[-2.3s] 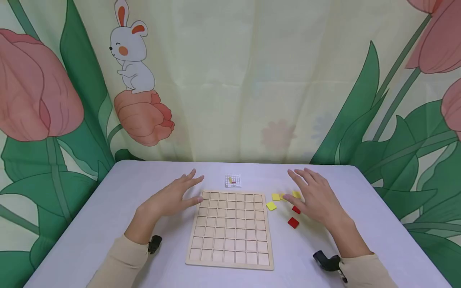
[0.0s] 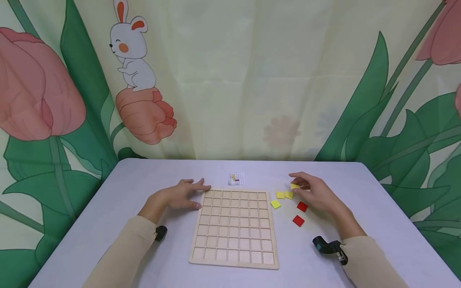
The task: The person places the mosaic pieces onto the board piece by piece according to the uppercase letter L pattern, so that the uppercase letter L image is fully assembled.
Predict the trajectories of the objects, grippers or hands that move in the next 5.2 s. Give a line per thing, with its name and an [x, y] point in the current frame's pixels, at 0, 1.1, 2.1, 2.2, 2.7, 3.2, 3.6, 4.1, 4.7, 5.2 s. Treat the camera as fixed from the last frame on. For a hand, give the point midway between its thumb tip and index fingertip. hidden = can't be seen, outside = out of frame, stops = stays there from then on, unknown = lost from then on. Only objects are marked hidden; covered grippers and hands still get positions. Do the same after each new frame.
yellow square tile: [295, 186] [250, 191] [228, 198] [227, 200] [225, 204] stops
right hand: [294, 184] [247, 189] [225, 197] [225, 199] [222, 202] [228, 198] [251, 191] [269, 192] [282, 189] [287, 190]

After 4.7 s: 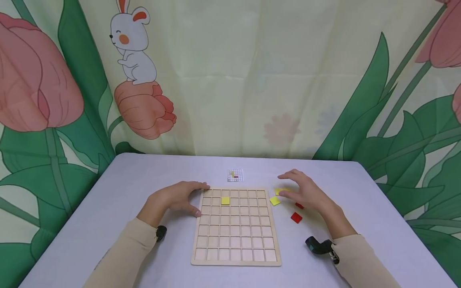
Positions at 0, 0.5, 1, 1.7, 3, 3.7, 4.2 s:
yellow square tile: [288, 192] [288, 192] [288, 192] [288, 190] [260, 192] [235, 201] [226, 208]
right hand: [282, 187] [286, 188] [289, 193] [291, 192] [261, 196] [237, 204] [227, 211]

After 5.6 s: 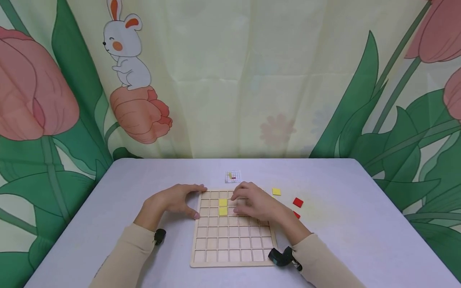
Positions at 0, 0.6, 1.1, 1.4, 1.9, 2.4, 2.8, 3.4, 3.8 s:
right hand: [235, 207] [256, 199] [268, 193] [273, 193] [279, 191] [279, 192] [279, 193] [278, 193] [272, 196]

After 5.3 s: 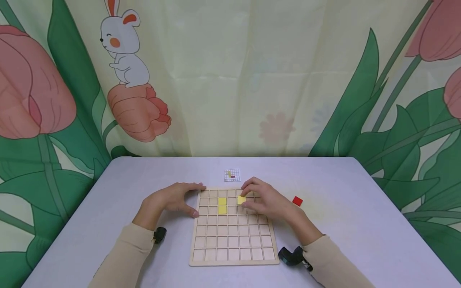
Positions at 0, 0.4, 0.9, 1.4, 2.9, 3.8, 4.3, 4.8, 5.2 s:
yellow square tile: [241, 200] [232, 206] [224, 214] stops
right hand: [244, 204] [234, 210] [226, 219] [224, 222] [261, 200] [279, 198] [275, 198] [275, 197] [270, 196]

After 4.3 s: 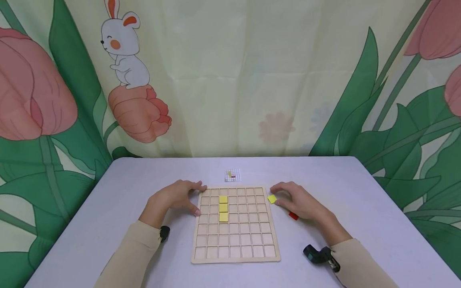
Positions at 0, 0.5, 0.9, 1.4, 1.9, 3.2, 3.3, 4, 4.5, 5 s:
yellow square tile: [272, 198] [272, 197] [267, 195] [256, 194] [244, 200] [224, 221] stops
right hand: [276, 198] [276, 197] [270, 195] [259, 195] [247, 200] [225, 222] [225, 222] [228, 220] [246, 214] [266, 207]

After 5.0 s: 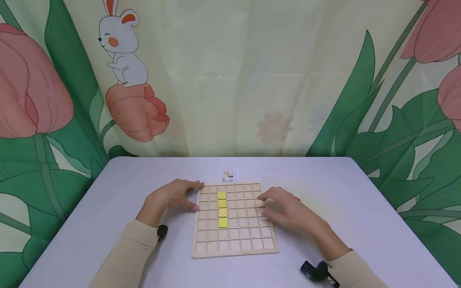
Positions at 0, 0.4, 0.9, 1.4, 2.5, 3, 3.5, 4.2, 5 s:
red square tile: [291, 214] [291, 214] [291, 214] [291, 214] [283, 205] [269, 205] [255, 207] [239, 213] [233, 219]
right hand: [264, 207] [278, 206] [292, 208] [291, 211] [286, 209] [271, 207] [257, 209] [243, 217] [234, 223]

